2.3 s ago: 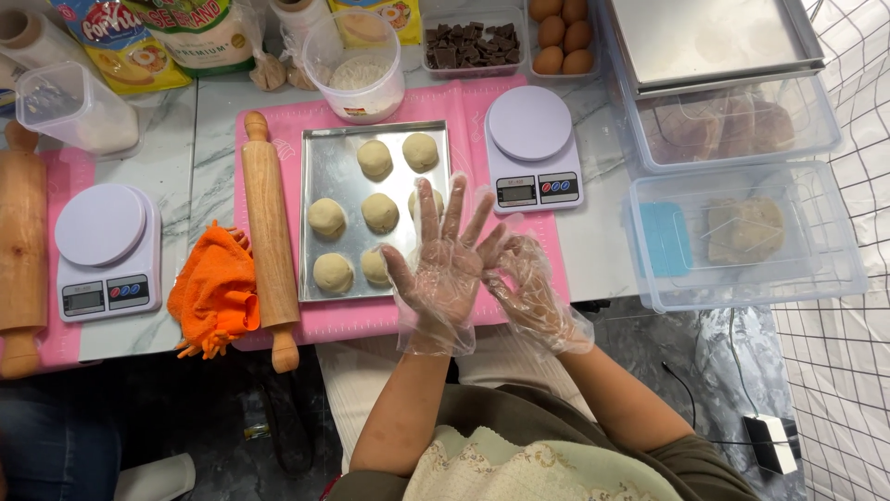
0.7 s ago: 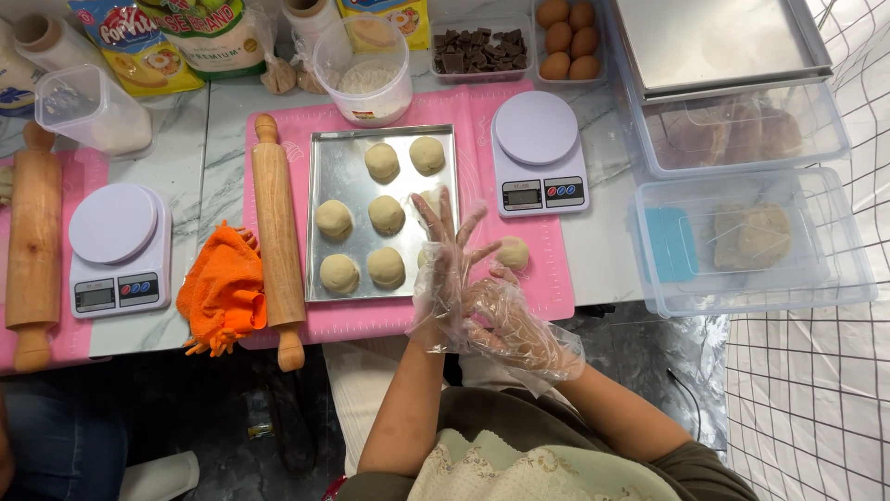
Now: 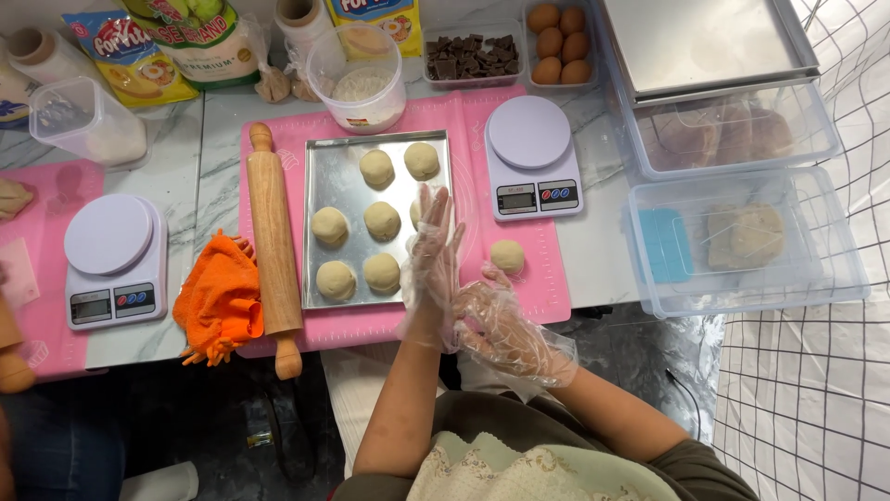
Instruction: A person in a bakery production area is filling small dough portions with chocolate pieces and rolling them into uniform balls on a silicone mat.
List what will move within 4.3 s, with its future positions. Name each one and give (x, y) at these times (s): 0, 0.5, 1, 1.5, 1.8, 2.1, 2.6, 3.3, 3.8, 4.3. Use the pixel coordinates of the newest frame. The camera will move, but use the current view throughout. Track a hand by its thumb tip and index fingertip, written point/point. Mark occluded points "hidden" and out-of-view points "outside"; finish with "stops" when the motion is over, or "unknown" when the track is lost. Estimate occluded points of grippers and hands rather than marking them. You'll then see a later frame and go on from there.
left hand: (437, 235)/(438, 190) (468, 200)/(439, 160) (483, 230)/(445, 172) (495, 231)/(446, 181) (500, 243)/(453, 189) (487, 226)/(417, 181) (487, 226)/(411, 183) (493, 236)/(409, 186) (446, 221)/(432, 168) (503, 239)/(461, 190)
right hand: (451, 330)/(454, 299) (461, 332)/(485, 277) (490, 334)/(475, 328) (486, 275)/(487, 266) (518, 225)/(515, 230) (473, 280)/(485, 255) (486, 300)/(479, 292) (483, 314)/(472, 306) (477, 321)/(475, 314) (453, 335)/(444, 324)

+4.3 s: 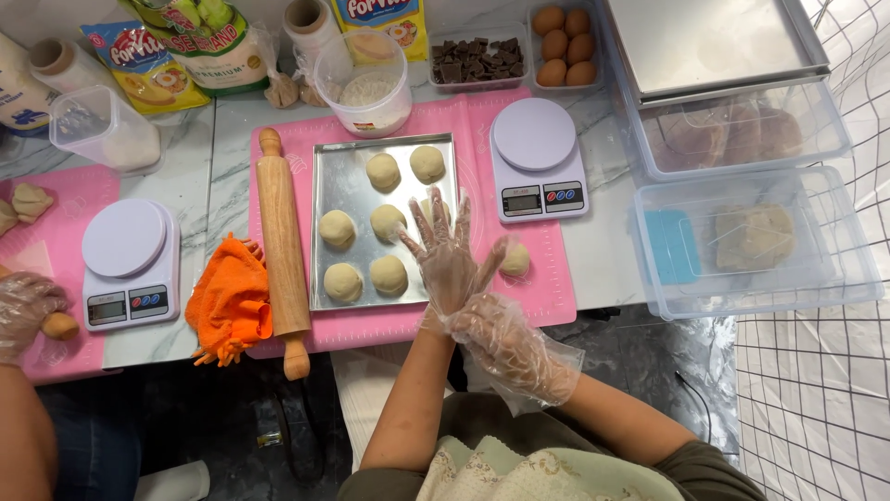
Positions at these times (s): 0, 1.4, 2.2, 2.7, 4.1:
left hand: (508, 241)/(465, 192) (511, 273)/(496, 254) (484, 272)/(486, 239) (478, 281)/(479, 243) (456, 282)/(480, 245)
right hand: (458, 337)/(449, 326) (534, 250)/(517, 230) (544, 258)/(535, 234) (528, 257)/(526, 235) (490, 264)/(491, 242)

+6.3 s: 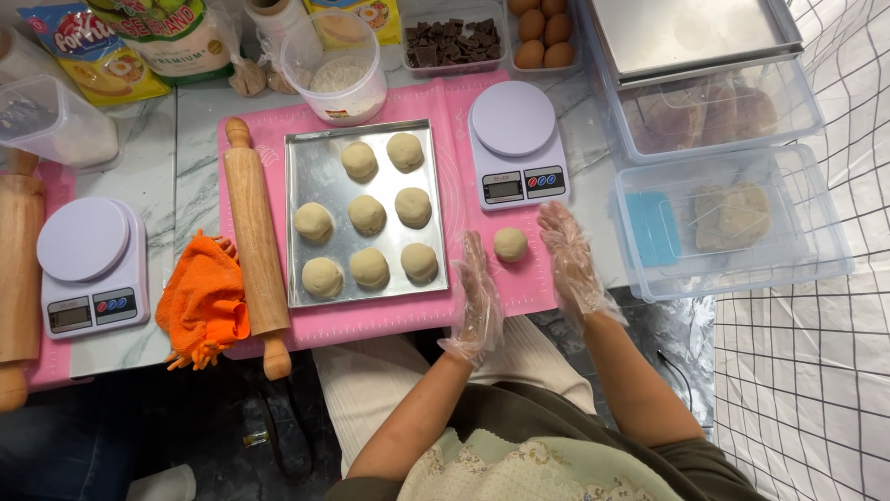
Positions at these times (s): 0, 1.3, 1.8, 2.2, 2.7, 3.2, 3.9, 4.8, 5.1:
metal baking tray: (366, 213) (362, 217) (381, 221) (385, 221) (374, 220) (377, 218) stops
round dough ball: (509, 244) (518, 245) (480, 198) (336, 177) (319, 192) stops
left hand: (483, 271)/(481, 236) (297, 236)/(320, 217) (278, 250)/(300, 234) (267, 297)/(297, 252) (257, 303)/(299, 254) (258, 301)/(304, 255) (314, 269)/(323, 255) (285, 260)/(274, 238) (288, 263)/(277, 240)
right hand: (540, 237)/(544, 205) (504, 262)/(505, 223) (470, 214)/(461, 183) (339, 190)/(317, 162) (330, 147)/(323, 139) (324, 181)/(314, 161) (444, 168)/(446, 160) (346, 87)/(342, 83) (340, 77)/(336, 71)

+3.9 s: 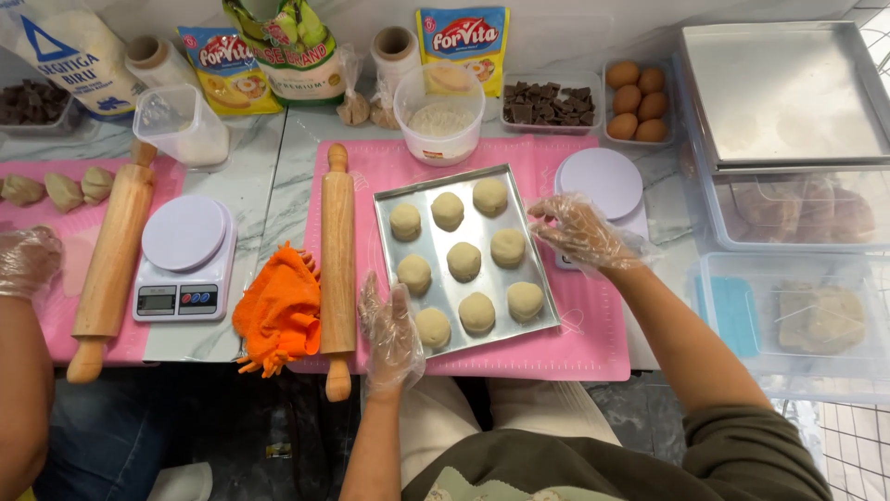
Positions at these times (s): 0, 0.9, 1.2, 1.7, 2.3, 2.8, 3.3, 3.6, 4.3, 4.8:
left hand: (402, 300)/(409, 286) (381, 287)/(364, 262) (380, 290)/(366, 264) (378, 309)/(379, 275) (359, 314)/(366, 281) (359, 317)/(378, 284) (359, 315)/(384, 287) (358, 318)/(387, 291) stops
right hand: (529, 219)/(530, 212) (438, 126)/(435, 122) (437, 117)/(433, 111) (485, 147)/(481, 145) (462, 243)/(447, 240) (402, 178)/(397, 187) (473, 249)/(477, 247) (513, 215)/(506, 214) (512, 240)/(508, 232) (473, 323)/(463, 306)

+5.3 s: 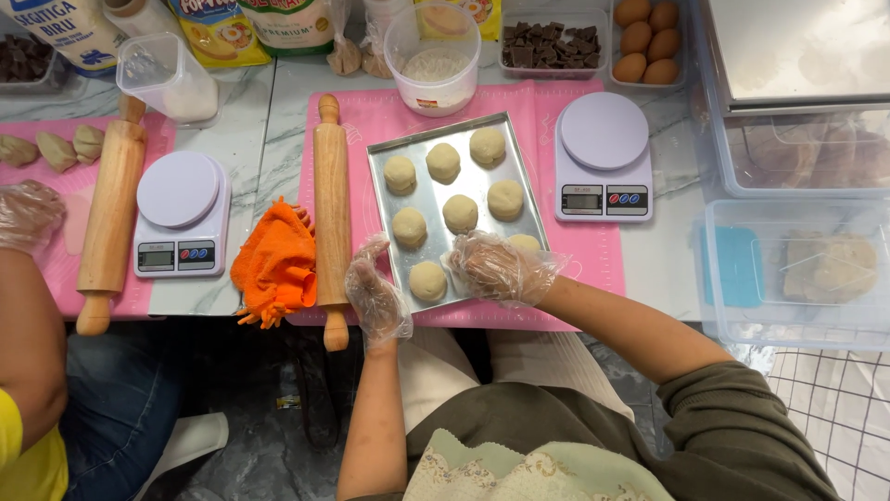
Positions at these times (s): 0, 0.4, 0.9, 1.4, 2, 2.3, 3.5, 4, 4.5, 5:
round dough ball: (427, 281) (427, 281) (429, 283) (590, 238) (584, 256) (595, 271) (604, 272) (591, 258) stops
right hand: (459, 294)/(442, 271) (428, 298)/(413, 268) (419, 296)/(416, 269) (567, 240)/(574, 210) (578, 268)/(581, 239) (578, 293)/(598, 260) (585, 283)/(600, 255) (590, 273)/(596, 245) (584, 259)/(587, 235) (562, 274)/(577, 227)

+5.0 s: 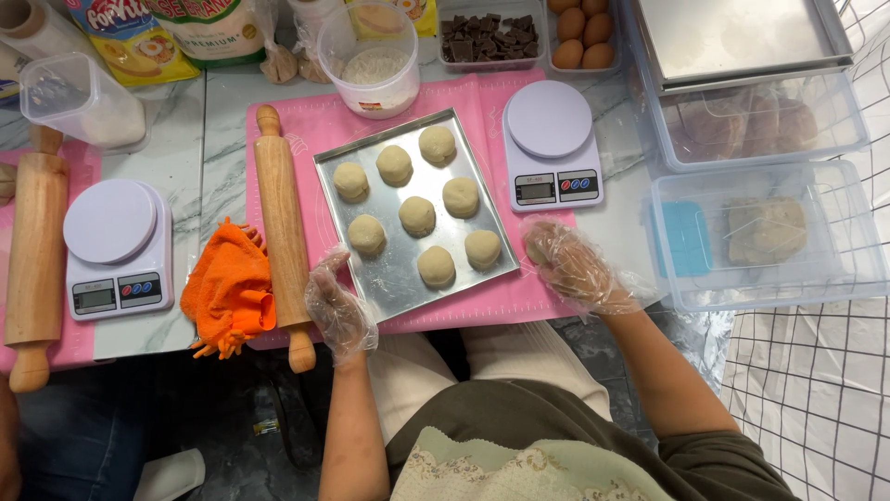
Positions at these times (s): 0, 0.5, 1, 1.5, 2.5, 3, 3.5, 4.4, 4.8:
round dough ball: (542, 248) (544, 248) (540, 256) (533, 240) (547, 223) (486, 256) (368, 266) (380, 275) (380, 275)
left hand: (314, 271)/(349, 254) (351, 264)/(341, 243) (339, 247)/(341, 235) (339, 247)/(345, 238) (336, 252)/(334, 236) (463, 258)/(453, 229) (385, 263)/(365, 244) (403, 291)/(367, 252) (400, 297)/(372, 256)
right hand: (520, 264)/(531, 215) (530, 262)/(539, 223) (530, 267)/(539, 239) (521, 251)/(524, 218) (556, 216)/(552, 204) (507, 245)/(496, 233) (518, 242)/(504, 235) (480, 274)/(484, 243) (473, 273)/(480, 239)

